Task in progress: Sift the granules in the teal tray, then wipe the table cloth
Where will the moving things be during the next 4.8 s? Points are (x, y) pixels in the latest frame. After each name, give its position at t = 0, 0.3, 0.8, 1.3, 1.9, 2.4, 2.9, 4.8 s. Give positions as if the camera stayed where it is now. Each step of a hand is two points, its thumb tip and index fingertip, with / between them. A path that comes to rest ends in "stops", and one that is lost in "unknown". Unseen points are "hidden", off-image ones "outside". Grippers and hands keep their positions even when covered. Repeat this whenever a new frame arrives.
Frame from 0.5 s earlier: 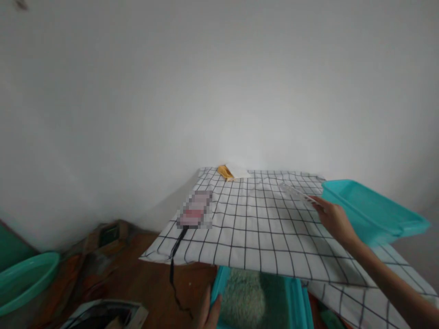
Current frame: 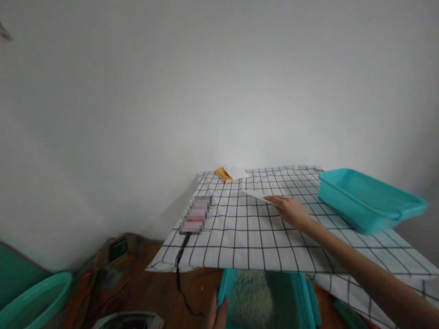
teal tray with pale granules: hidden hidden (264, 302) (263, 302) (267, 317) (263, 258) (260, 213) (278, 224)
white slotted plastic panel: (259, 196) (278, 257) (305, 221) (278, 265) outside (394, 307) (394, 287) (345, 270)
right hand: (280, 205)/(265, 200) (323, 280)/(291, 263) (317, 245)/(302, 232) (306, 298)/(282, 271) outside unknown

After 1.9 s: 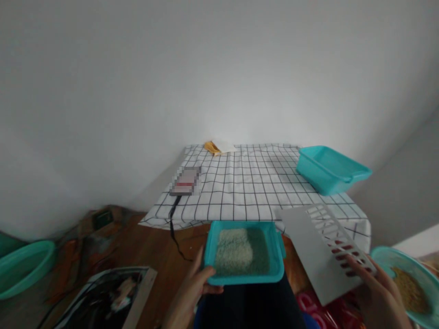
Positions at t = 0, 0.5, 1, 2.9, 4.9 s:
teal tray with pale granules: (244, 251) (243, 213) (243, 178) (257, 187) (326, 177)
white slotted plastic panel: (327, 250) (331, 238) (334, 228) (303, 212) (263, 200)

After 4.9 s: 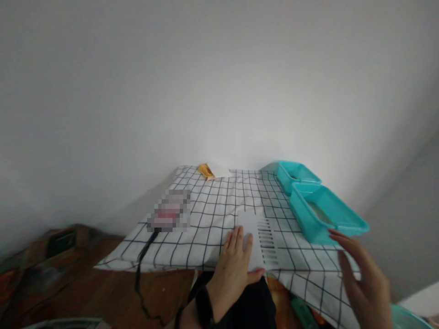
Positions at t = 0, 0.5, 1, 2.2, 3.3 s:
left hand: (263, 275)/(250, 239) (239, 278)/(239, 239) (230, 210)/(228, 205) (242, 207)/(237, 207) (241, 228)/(237, 217)
right hand: (335, 258)/(329, 236) (266, 269)/(252, 253) (247, 197)/(242, 192) (273, 159)/(274, 163) unknown

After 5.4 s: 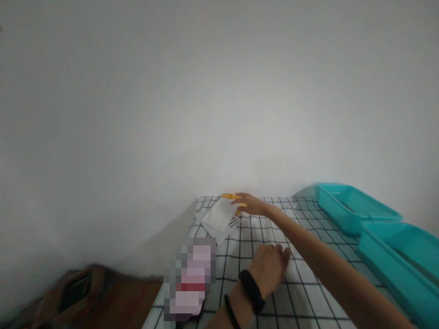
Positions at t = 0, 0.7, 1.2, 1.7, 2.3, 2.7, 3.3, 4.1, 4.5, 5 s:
white slotted plastic panel: (225, 225) (217, 216) stops
yellow cloth: (232, 197) (251, 203) (270, 206) (318, 208) (285, 239) hidden hidden outside hidden (434, 324)
left hand: (286, 260)/(286, 259) (239, 232)/(234, 224) (240, 229)/(232, 218) (241, 228)/(232, 217) (242, 226)/(233, 215) (242, 229)/(235, 217) outside/(271, 302) outside outside outside
right hand: (237, 212)/(230, 209) (255, 209)/(253, 208) (249, 213)/(249, 203) (302, 210)/(303, 203) (264, 257)/(258, 234) unknown

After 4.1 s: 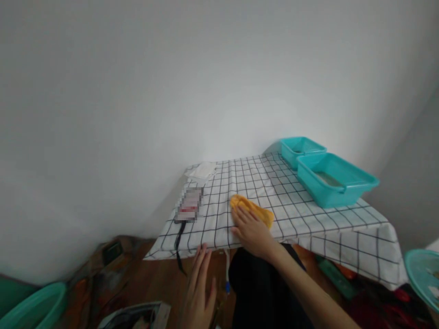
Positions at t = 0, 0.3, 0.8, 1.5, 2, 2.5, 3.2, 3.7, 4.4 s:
yellow cloth: (252, 210) (204, 254) (301, 186) (227, 226) (317, 204) (275, 199) (166, 238) (202, 222) (243, 204)
smartphone with cable: (189, 204) (189, 204) (189, 204) (189, 204) (189, 204) (189, 202) (111, 220) (185, 209) (192, 207)
left hand: (209, 277)/(209, 252) (162, 305)/(162, 282) (195, 318)/(200, 289) (207, 324)/(204, 305) (179, 250)/(173, 238) (194, 215)/(182, 204) (118, 233)/(79, 219) (185, 221)/(171, 208) (195, 218)/(182, 207)
right hand: (231, 229)/(230, 212) (206, 270)/(198, 241) (299, 201)/(294, 186) (225, 237)/(219, 214) (301, 209)/(297, 195) (258, 212)/(256, 199) (129, 266)/(138, 245) unknown

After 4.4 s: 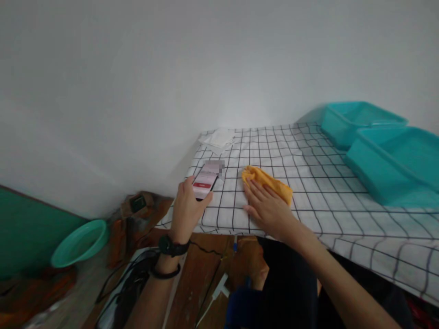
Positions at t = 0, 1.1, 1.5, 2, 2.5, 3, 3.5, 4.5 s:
yellow cloth: (269, 184) (279, 192) (348, 186) (257, 203) (244, 248) (259, 256) (281, 283) (296, 191)
left hand: (209, 192)/(195, 177) (247, 226)/(253, 202) (243, 229)/(251, 205) (223, 256)/(228, 238) (185, 268)/(208, 254) (232, 253)/(229, 244) (265, 254)/(268, 289) (233, 254)/(237, 222)
right hand: (244, 206)/(242, 184) (257, 212)/(257, 190) (316, 195)/(312, 177) (237, 236)/(228, 213) (267, 231)/(243, 203) (278, 247)/(265, 218) (284, 270)/(280, 248) (291, 208)/(280, 188)

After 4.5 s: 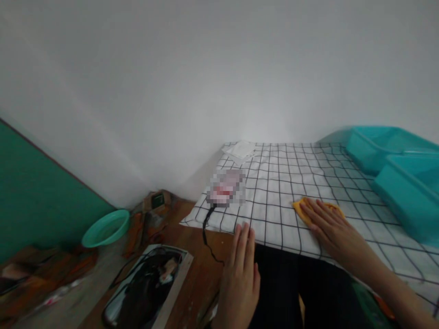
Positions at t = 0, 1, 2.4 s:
yellow cloth: (317, 210) (341, 200) (328, 176)
left hand: (249, 263)/(256, 231) (268, 233)/(272, 203) (272, 228)/(273, 207)
right hand: (311, 227)/(300, 205) (339, 212)/(328, 193) (320, 181)/(316, 167)

